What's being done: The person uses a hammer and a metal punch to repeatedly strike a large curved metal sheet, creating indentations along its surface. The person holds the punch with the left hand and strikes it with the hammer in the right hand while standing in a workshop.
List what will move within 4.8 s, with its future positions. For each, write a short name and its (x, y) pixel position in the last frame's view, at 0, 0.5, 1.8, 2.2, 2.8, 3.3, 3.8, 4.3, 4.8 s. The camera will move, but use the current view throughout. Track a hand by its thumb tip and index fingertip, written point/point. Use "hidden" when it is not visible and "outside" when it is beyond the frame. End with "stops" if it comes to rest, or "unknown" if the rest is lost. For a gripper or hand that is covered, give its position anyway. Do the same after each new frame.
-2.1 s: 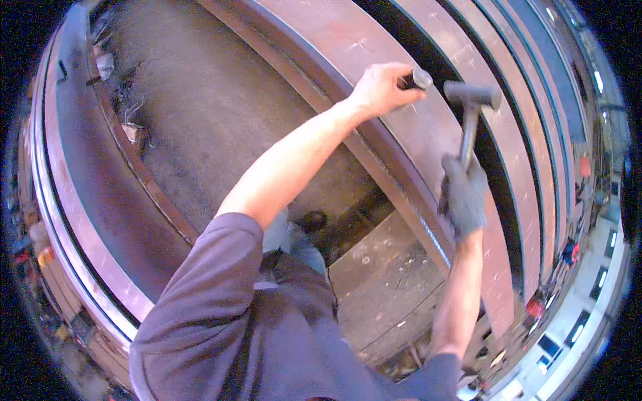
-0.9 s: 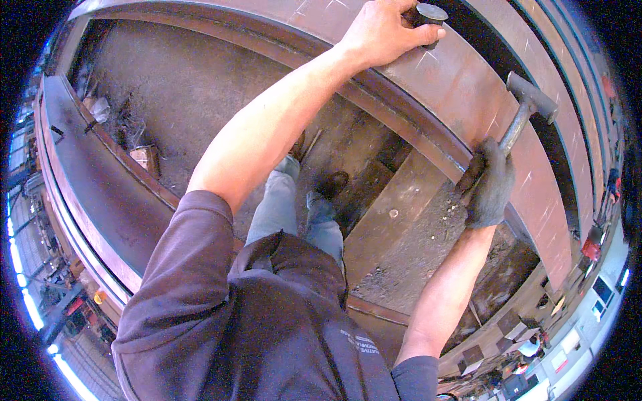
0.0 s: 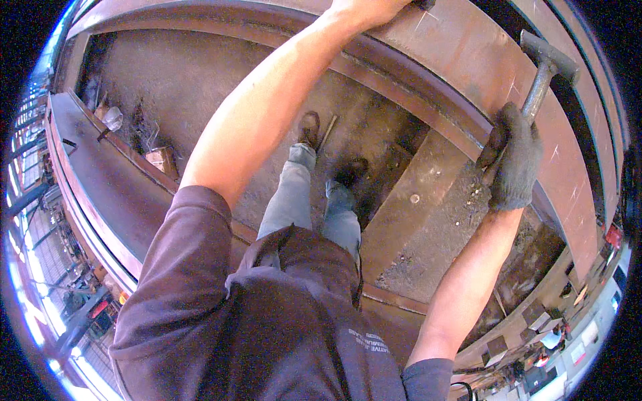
steel hammer: (539, 87) (539, 86) hidden (580, 109) (554, 113) stops
metal punch with round head: (424, 3) outside outside outside outside (515, 50) stops
left hand: outside outside (451, 11)/outside outside (452, 1)/outside (528, 73)/(505, 53) (525, 70)/(500, 48) (526, 73)/(505, 50) (527, 75)/(509, 53)

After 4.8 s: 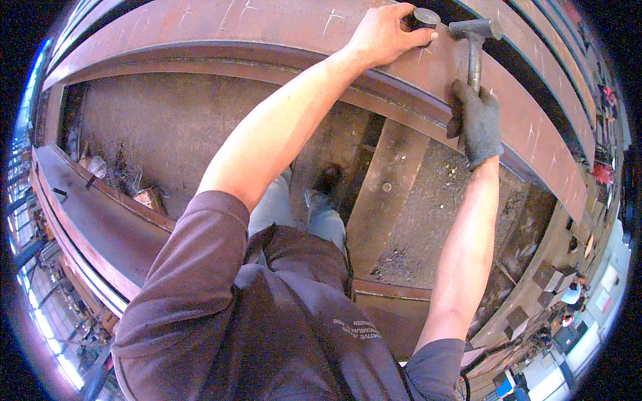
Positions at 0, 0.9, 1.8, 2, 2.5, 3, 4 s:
steel hammer: (475, 57) (471, 50) (374, 315) (411, 321) (553, 217) (541, 150) (541, 141)
metal punch with round head: (420, 20) (414, 18) (396, 35) (394, 31) (391, 22) (330, 33) (451, 61)
left hand: (435, 35)/(418, 24) (431, 41)/(422, 22) (413, 48)/(401, 32) (411, 42)/(398, 27) (412, 29)/(394, 23) (343, 18)/(335, 24) (452, 48)/(435, 47)
right hand: (455, 80)/(455, 95) (456, 104)/(461, 119) (370, 304)/(362, 309) (411, 311)/(402, 313) (548, 210)/(544, 209) (535, 153)/(529, 151) (533, 148)/(529, 145)

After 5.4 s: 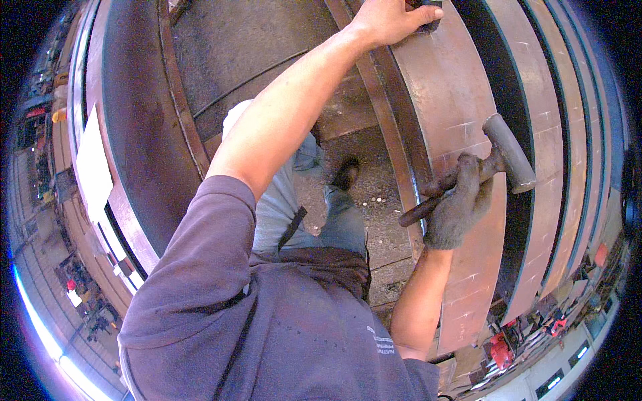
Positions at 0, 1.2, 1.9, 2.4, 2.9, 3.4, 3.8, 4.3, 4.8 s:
steel hammer: (488, 168) (482, 35) (478, 253) (489, 254) (488, 255) (484, 251) (594, 218) (482, 269) (483, 264)
metal punch with round head: (428, 5) (430, 9) (455, 55) (470, 94) (469, 92) (470, 89) (481, 114) (454, 65) (506, 105)
left hand: (440, 11)/(423, 0) (446, 34)/(440, 13) outside (483, 105)/(470, 87) (482, 103)/(468, 80) (480, 114)/(473, 87) (481, 129)/(481, 100) (474, 76)/(467, 70) (516, 122)/(506, 102)
right hand: (468, 158)/(463, 159) (465, 52)/(473, 71) (459, 248)/(459, 251) (469, 247)/(466, 251) (468, 250)/(464, 255) (468, 246)/(466, 249) (537, 181)/(540, 192) (465, 264)/(459, 270) (463, 264)/(457, 264)

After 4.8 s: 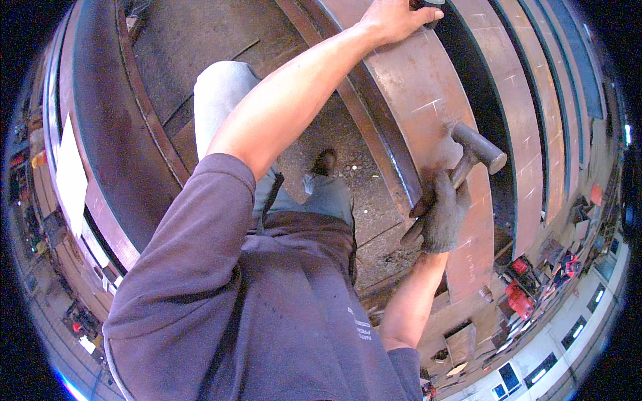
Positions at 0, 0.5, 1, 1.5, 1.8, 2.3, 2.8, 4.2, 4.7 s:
steel hammer: (464, 166) (465, 166) (463, 164) (463, 165) (462, 165) (462, 166) (592, 113) (461, 154) (460, 148)
metal punch with round head: (426, 4) (425, 7) (424, 7) (425, 7) (423, 7) (425, 7) (439, 28) (363, 19) (364, 14)
left hand: (440, 13)/(427, 5) (437, 16)/(430, 6) (434, 17)/(431, 5) (435, 17)/(431, 6) (435, 17)/(431, 7) (437, 20)/(432, 7) (444, 40)/(440, 21) (376, 28)/(359, 19) (380, 23)/(360, 16)
right hand: (440, 169)/(435, 175) (440, 170)/(435, 175) (437, 171)/(435, 177) (439, 169)/(434, 177) (439, 169)/(435, 178) (439, 170)/(432, 177) (556, 87)/(553, 96) (435, 165)/(436, 176) (433, 162)/(434, 170)

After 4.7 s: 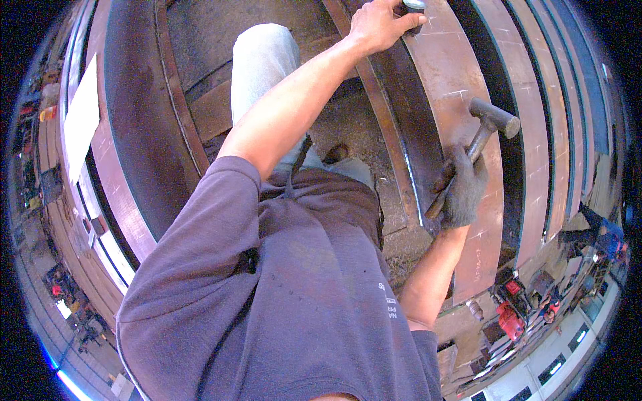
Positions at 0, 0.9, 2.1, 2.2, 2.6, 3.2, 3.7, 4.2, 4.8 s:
steel hammer: (481, 137) (540, 72) (486, 180) (488, 180) (489, 181) (490, 180) (488, 180) (596, 239) (497, 236)
metal punch with round head: (409, 8) (425, 24) (458, 41) (465, 52) (465, 61) (466, 61) (466, 62) (470, 83) (454, 45)
left hand: (423, 17)/(404, 10) (433, 38)/(420, 20) (465, 47)/(457, 39) (473, 62)/(463, 52) (473, 75)/(460, 61) (475, 76)/(464, 60) (475, 77)/(462, 61) (472, 99)/(470, 73) (470, 59)/(459, 54)
right hand: (456, 147)/(455, 156) (470, 87)/(471, 99) (462, 182)/(457, 190) (463, 182)/(457, 190) (463, 185)/(457, 191) (464, 184)/(457, 193) (464, 183)/(456, 193) (585, 177)/(574, 173) (474, 230)/(470, 237)

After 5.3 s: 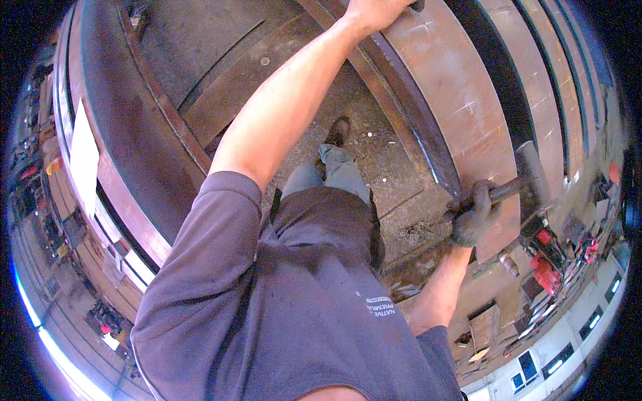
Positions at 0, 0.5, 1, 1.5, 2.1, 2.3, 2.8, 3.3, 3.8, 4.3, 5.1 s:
steel hammer: (508, 188) (516, 184) (517, 186) (516, 184) (514, 181) (511, 175) (517, 126) (522, 228) stops
metal punch with round head: (416, 4) (445, 35) (470, 71) (475, 69) (473, 69) (472, 71) (478, 83) (463, 46) (454, 113) stops
left hand: outside (463, 22)/(451, 16) (485, 82)/(470, 63) (484, 84)/(468, 62) (481, 86)/(464, 63) (483, 95)/(470, 69) (484, 98)/(475, 71) (477, 61)/(462, 47) (466, 129)/(455, 110) (470, 124)/(452, 102) (474, 127)/(459, 103)
right hand: (480, 182)/(477, 187) (486, 177)/(480, 183) (483, 180)/(478, 182) (482, 180)/(478, 179) (479, 181)/(475, 179) (477, 180)/(472, 182) (528, 173)/(529, 173) (499, 225)/(497, 230) stops

